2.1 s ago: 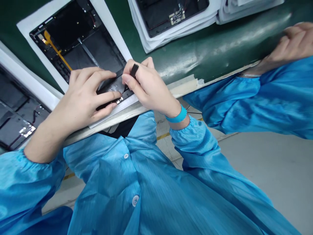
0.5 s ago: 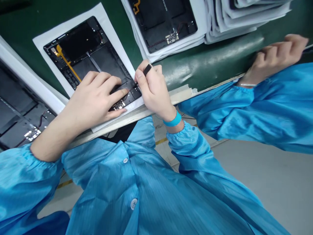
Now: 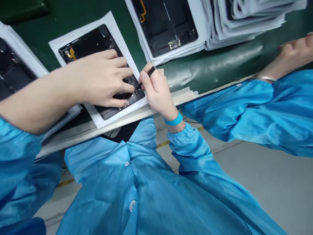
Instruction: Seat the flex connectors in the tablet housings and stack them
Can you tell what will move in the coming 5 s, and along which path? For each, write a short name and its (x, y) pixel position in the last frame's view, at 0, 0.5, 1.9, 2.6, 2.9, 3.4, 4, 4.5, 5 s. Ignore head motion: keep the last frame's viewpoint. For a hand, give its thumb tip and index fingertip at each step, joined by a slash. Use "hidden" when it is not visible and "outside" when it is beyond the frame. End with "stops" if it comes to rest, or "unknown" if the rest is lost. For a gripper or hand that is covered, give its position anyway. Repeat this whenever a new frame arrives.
black tweezers: (149, 74) (146, 137) (71, 166) (123, 148) (149, 141) (184, 79) (115, 138) (123, 91) (129, 92)
black tablet housing on white sheet: (102, 72) (104, 75) outside (7, 102) stops
black tablet housing on white sheet: (165, 20) (165, 20) (165, 20) (165, 20) (165, 20) (151, 17) (98, 83) (92, 82) (92, 82)
left hand: (132, 104)/(126, 95) (84, 29)/(68, 24) outside outside outside outside/(104, 15) (77, 37)/(71, 46) (110, 120)/(111, 112) (114, 118)/(119, 112)
right hand: (140, 70)/(137, 84) (148, 118)/(147, 136) (68, 158)/(63, 166) (122, 142)/(110, 150) (149, 133)/(134, 141) (199, 60)/(183, 61) (112, 127)/(98, 134) (111, 93)/(121, 97) (115, 93)/(124, 102)

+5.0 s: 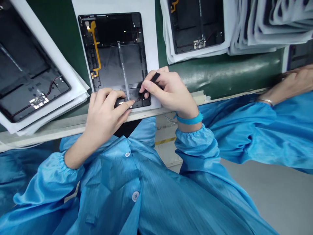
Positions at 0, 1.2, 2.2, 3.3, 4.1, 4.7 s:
black tweezers: (152, 82) (161, 92) (153, 97) stops
left hand: (126, 108)/(132, 103) (125, 107)/(130, 100) (128, 108)/(130, 101) (127, 108)/(132, 105) (129, 106)/(131, 101) (135, 97)/(131, 98)
right hand: (139, 79)/(141, 92) (152, 90)/(148, 97) (146, 96)/(141, 101) stops

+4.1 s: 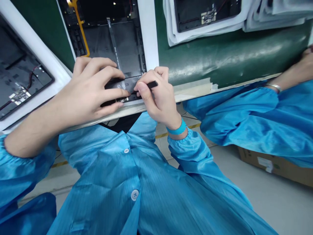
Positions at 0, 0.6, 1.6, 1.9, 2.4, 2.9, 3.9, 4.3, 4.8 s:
black tweezers: (148, 86) (149, 85) (151, 85) (150, 85) (156, 77) (153, 82) (152, 85) (153, 82) (151, 76)
left hand: (124, 99)/(127, 94) (130, 88)/(127, 90) (119, 100)/(123, 98) (123, 103)/(127, 96) stops
right hand: (140, 86)/(134, 94) (140, 84)/(136, 93) (141, 82)/(135, 92) (141, 83)/(135, 91) (146, 73)/(140, 86) (145, 78)/(139, 90) (143, 80)/(137, 91) (143, 80)/(137, 89) (142, 74)/(139, 86)

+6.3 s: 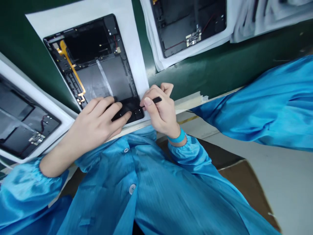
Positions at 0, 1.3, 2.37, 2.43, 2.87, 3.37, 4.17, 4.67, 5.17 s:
black tweezers: (153, 101) (150, 102) (149, 102) (148, 103) (145, 105) (140, 121) (133, 147) (142, 144) outside
black tablet housing on white sheet: (94, 70) (94, 70) (94, 70) (94, 70) (94, 70) (94, 70) (112, 93) (117, 105) outside
left hand: (123, 120)/(128, 114) (121, 118)/(130, 113) (120, 117)/(127, 111) (120, 116)/(127, 110) (120, 116)/(124, 110) (110, 111)/(118, 85) (81, 62)/(73, 51) (51, 82)/(44, 91) unknown
right hand: (144, 100)/(142, 108) (143, 101)/(137, 108) (141, 102)/(136, 109) (141, 103)/(135, 109) (137, 103)/(132, 110) unknown

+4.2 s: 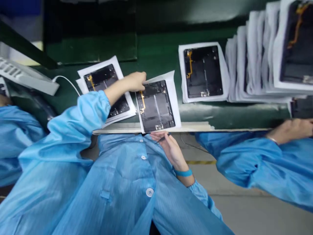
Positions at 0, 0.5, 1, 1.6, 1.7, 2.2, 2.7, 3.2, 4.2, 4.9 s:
black tweezers: (162, 138) (166, 140) (135, 153) (122, 127) (123, 125) (165, 125) (193, 131) (217, 112) (169, 145) (174, 113)
black tablet housing on white sheet: (156, 106) (162, 110) (121, 115) (104, 100) (106, 97) (113, 99) stops
black tablet housing on white sheet: (203, 72) (203, 72) (203, 72) (203, 72) (203, 72) (203, 72) (204, 69) (189, 80) (150, 96) (152, 95)
left hand: (146, 89)/(143, 83) (150, 93)/(145, 95) unknown
right hand: (164, 132)/(155, 134) (168, 134)/(163, 135) (119, 153)/(107, 153) (119, 118)/(112, 124) (120, 117)/(112, 123) (168, 116)/(153, 125) (199, 122)/(180, 129) (227, 107)/(211, 108) (172, 136)/(159, 141) (168, 110)/(166, 114)

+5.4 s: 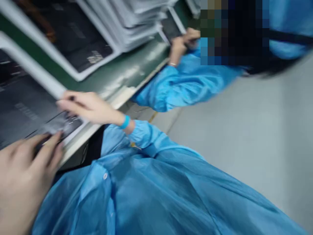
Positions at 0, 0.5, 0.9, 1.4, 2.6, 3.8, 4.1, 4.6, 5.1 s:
black tweezers: (71, 100) (77, 96) (65, 112) (69, 115) (66, 121) (54, 115) (45, 116) (64, 112) (68, 103)
right hand: (60, 109)/(62, 113) (63, 99)/(65, 108) (49, 109)/(66, 116) (59, 112)/(70, 119) (53, 123)/(64, 128) (43, 128)/(61, 132) (33, 124)/(55, 129) (44, 115)/(63, 119) (52, 105)/(68, 112)

